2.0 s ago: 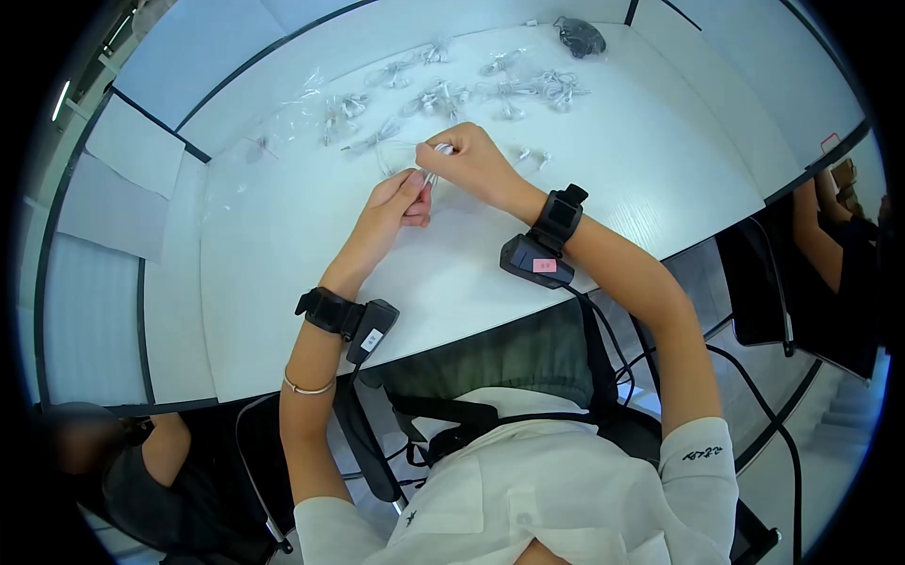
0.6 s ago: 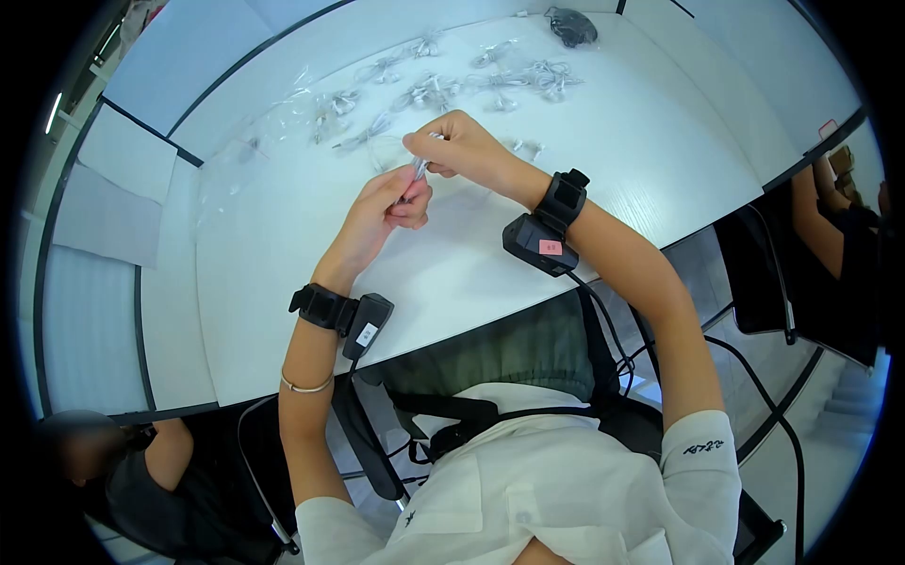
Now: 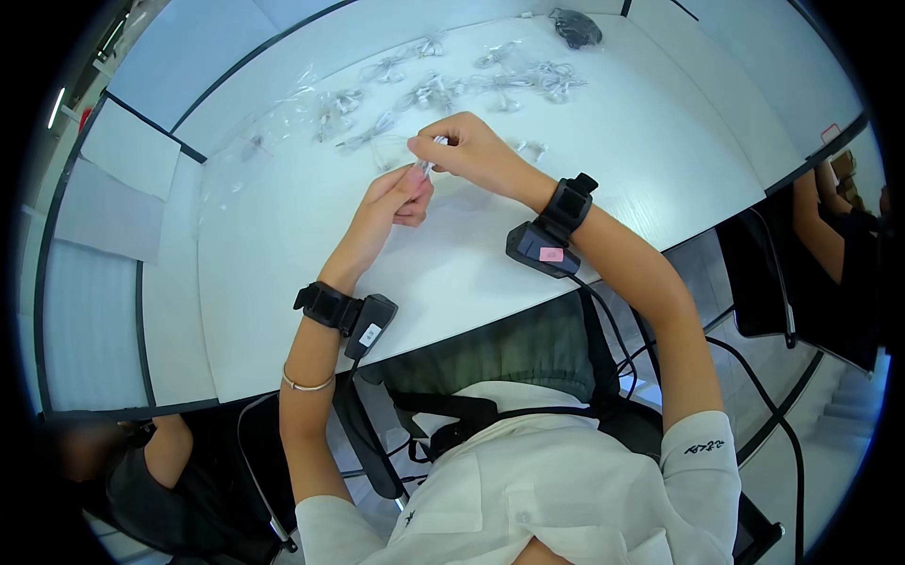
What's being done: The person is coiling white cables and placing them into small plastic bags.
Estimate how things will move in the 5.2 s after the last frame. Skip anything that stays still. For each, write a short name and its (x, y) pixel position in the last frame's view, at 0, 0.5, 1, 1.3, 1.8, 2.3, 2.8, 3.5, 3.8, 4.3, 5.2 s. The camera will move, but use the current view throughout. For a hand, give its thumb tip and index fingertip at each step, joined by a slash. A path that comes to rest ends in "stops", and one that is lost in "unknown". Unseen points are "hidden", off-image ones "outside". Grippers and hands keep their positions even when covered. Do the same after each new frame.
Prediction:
white cable: (430, 158) (407, 145) (368, 155) (364, 167) (413, 156) (413, 160) (413, 164) (425, 154) (424, 156) (428, 166) (422, 155)
left hand: (417, 161)/(411, 199) (392, 146)/(397, 182) (343, 144)/(353, 169) (340, 145)/(350, 169) (403, 156)/(400, 193) (401, 152)/(399, 193) (399, 158)/(398, 193) (427, 163)/(424, 196) (427, 166)/(433, 196) (422, 164)/(450, 189) (417, 158)/(428, 179)
right hand: (413, 143)/(448, 161) (412, 131)/(405, 135) (406, 186)/(415, 200) (409, 211)/(414, 223) (404, 151)/(406, 148) (408, 134)/(425, 156) (415, 139)/(427, 165) (402, 150)/(425, 163) (404, 147)/(424, 161) (408, 145)/(432, 156) (401, 144)/(407, 146)

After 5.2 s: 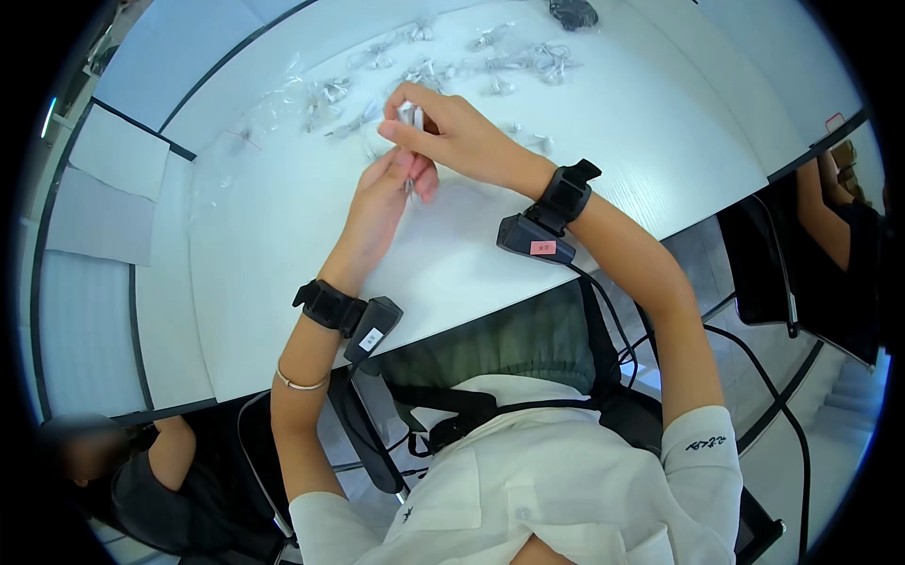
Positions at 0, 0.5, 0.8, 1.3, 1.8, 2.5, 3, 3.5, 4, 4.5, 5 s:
white cable: (412, 141) (358, 128) (364, 126) (368, 125) (375, 139) (379, 168) (394, 173) (391, 172) (389, 168) (393, 167) (393, 159)
left hand: (406, 145)/(418, 167) (351, 133)/(366, 149) (359, 131)/(382, 145) (370, 130)/(389, 147) (364, 139)/(390, 138) (360, 151)/(377, 148) (374, 160)/(393, 174) (378, 141)/(381, 189) (370, 143)/(372, 193) (376, 147)/(370, 185) (369, 140)/(371, 187)
right hand: (388, 130)/(395, 133) (375, 159)/(370, 154) (374, 163)/(372, 166) (377, 158)/(384, 181) (390, 156)/(388, 177) (401, 176)/(420, 180) (415, 180)/(428, 179) (414, 177)/(429, 177) (410, 172)/(419, 175) stops

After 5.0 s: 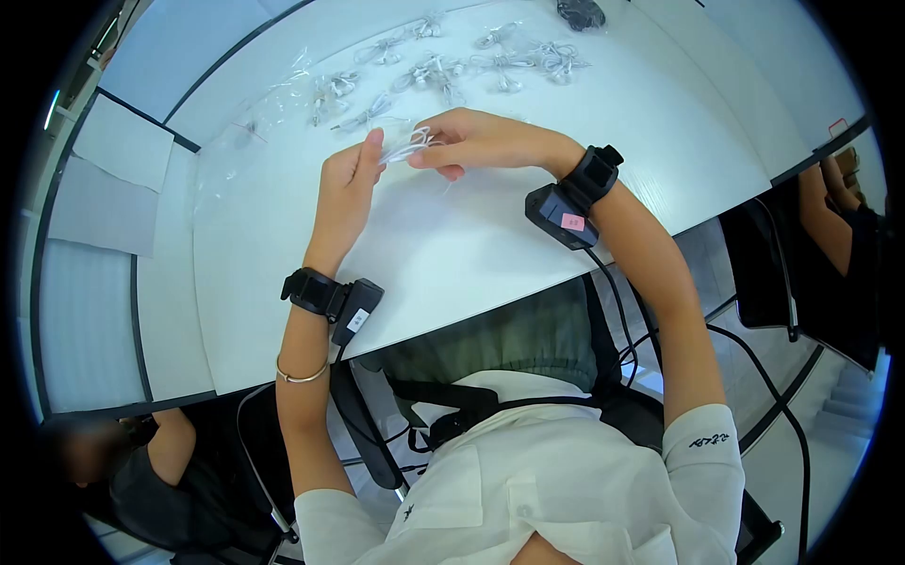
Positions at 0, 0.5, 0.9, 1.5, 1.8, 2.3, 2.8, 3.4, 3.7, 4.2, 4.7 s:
white cable: (400, 150) (381, 141) (365, 139) (416, 162) (398, 142) (381, 140) (416, 155) (421, 171) (399, 157) (393, 144) (369, 133)
left hand: (377, 130)/(377, 178) (355, 120)/(349, 173) (342, 125)/(346, 171) (405, 146)/(396, 190) (372, 127)/(370, 177) (359, 124)/(362, 164) (392, 136)/(393, 187) (409, 150)/(394, 191) (380, 135)/(373, 179) (367, 125)/(367, 173) (343, 118)/(357, 169)
right hand: (417, 161)/(429, 169) (439, 134)/(452, 153) (416, 169)/(430, 182) (414, 114)/(424, 121) (413, 111)/(429, 127) (402, 171)/(420, 179) (446, 135)/(421, 133) (425, 127)/(421, 133) (430, 160)/(423, 153) (410, 156)/(413, 145) (389, 134)/(389, 154)

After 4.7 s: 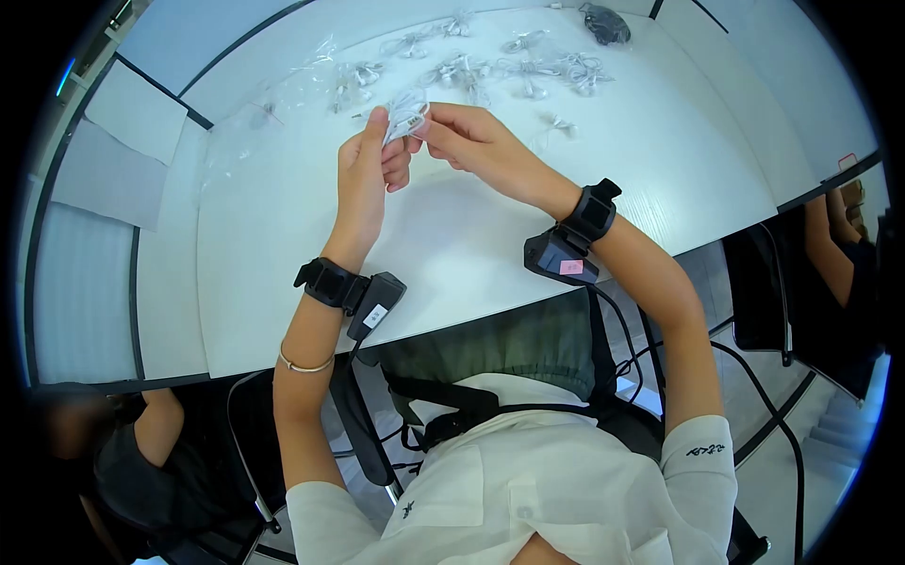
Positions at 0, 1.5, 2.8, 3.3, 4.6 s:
white cable: (403, 123) (435, 151) (426, 144) (396, 129) (405, 120)
left hand: (377, 105)/(387, 158) (414, 122)/(410, 176) (410, 130)/(396, 163) (372, 116)/(369, 159) (385, 112)/(392, 161)
right hand: (424, 126)/(420, 146) (464, 128)/(452, 124) (446, 130)/(458, 127) (426, 155)/(431, 151) (418, 146)/(412, 160)

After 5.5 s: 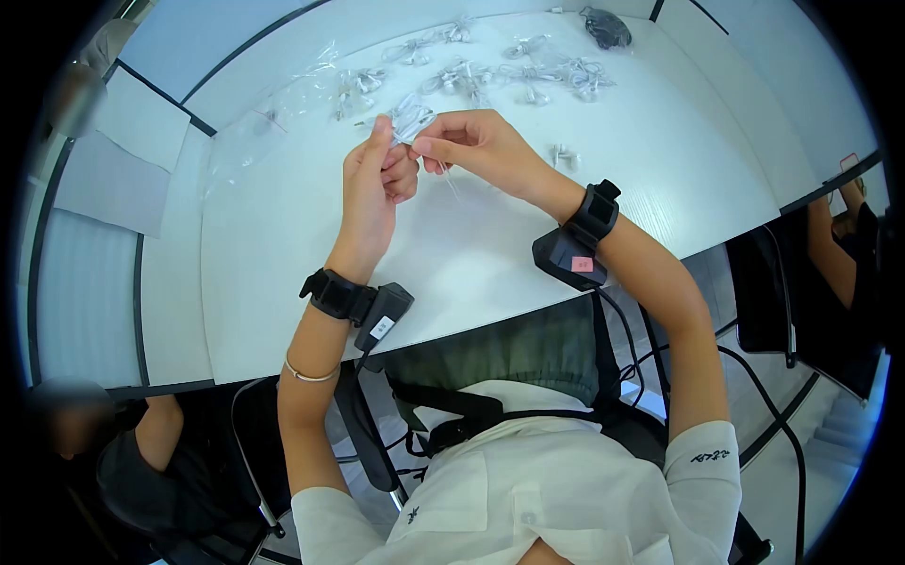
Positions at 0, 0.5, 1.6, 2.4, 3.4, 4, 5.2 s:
white cable: (406, 126) (414, 131) (444, 173) (465, 197) (417, 141) (414, 151) (412, 128)
left hand: (379, 116)/(380, 167) (391, 119)/(380, 174) (426, 165)/(387, 201) (464, 206)/(434, 224) (414, 149)/(398, 166) (420, 151)/(402, 169) (400, 127)/(401, 163)
right hand: (424, 150)/(420, 159) (428, 151)/(441, 143) (459, 160)/(442, 160) (455, 168)/(441, 168) (436, 157)/(449, 153) (441, 153)/(460, 153) (440, 144)/(462, 138)

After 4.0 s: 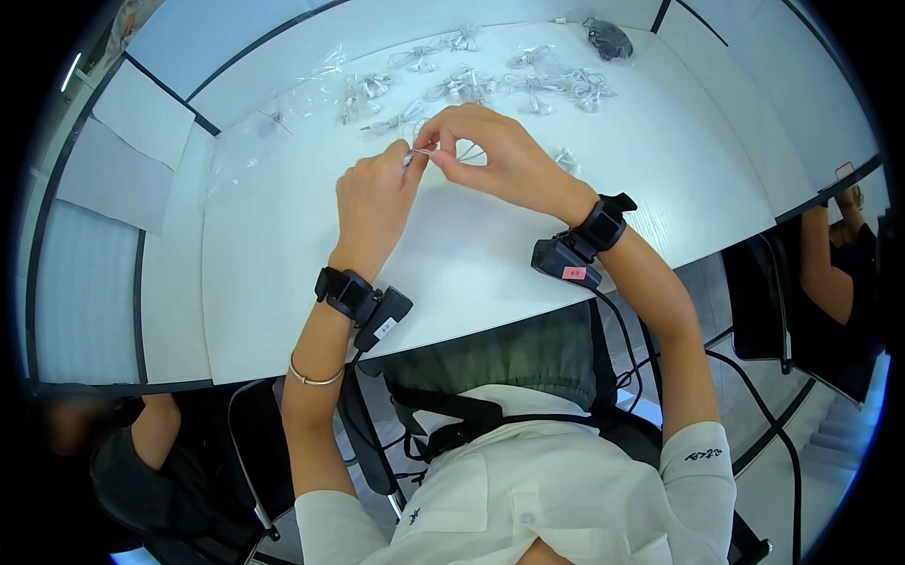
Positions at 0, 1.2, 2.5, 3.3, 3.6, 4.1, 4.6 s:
white cable: (416, 153) (415, 130) (420, 139) (419, 140) (426, 141) (422, 141) (418, 138)
left hand: (421, 154)/(403, 171) (403, 129)/(402, 164) (403, 130)/(387, 174) (406, 133)/(419, 168) (414, 135)/(448, 158) (409, 138)/(418, 169) (405, 130)/(411, 167)
right hand: (443, 155)/(461, 156) (442, 147)/(464, 141) (448, 158)/(461, 157) (449, 154)/(461, 148) (458, 145)/(468, 139) (452, 162)/(463, 155) (436, 162)/(439, 165)

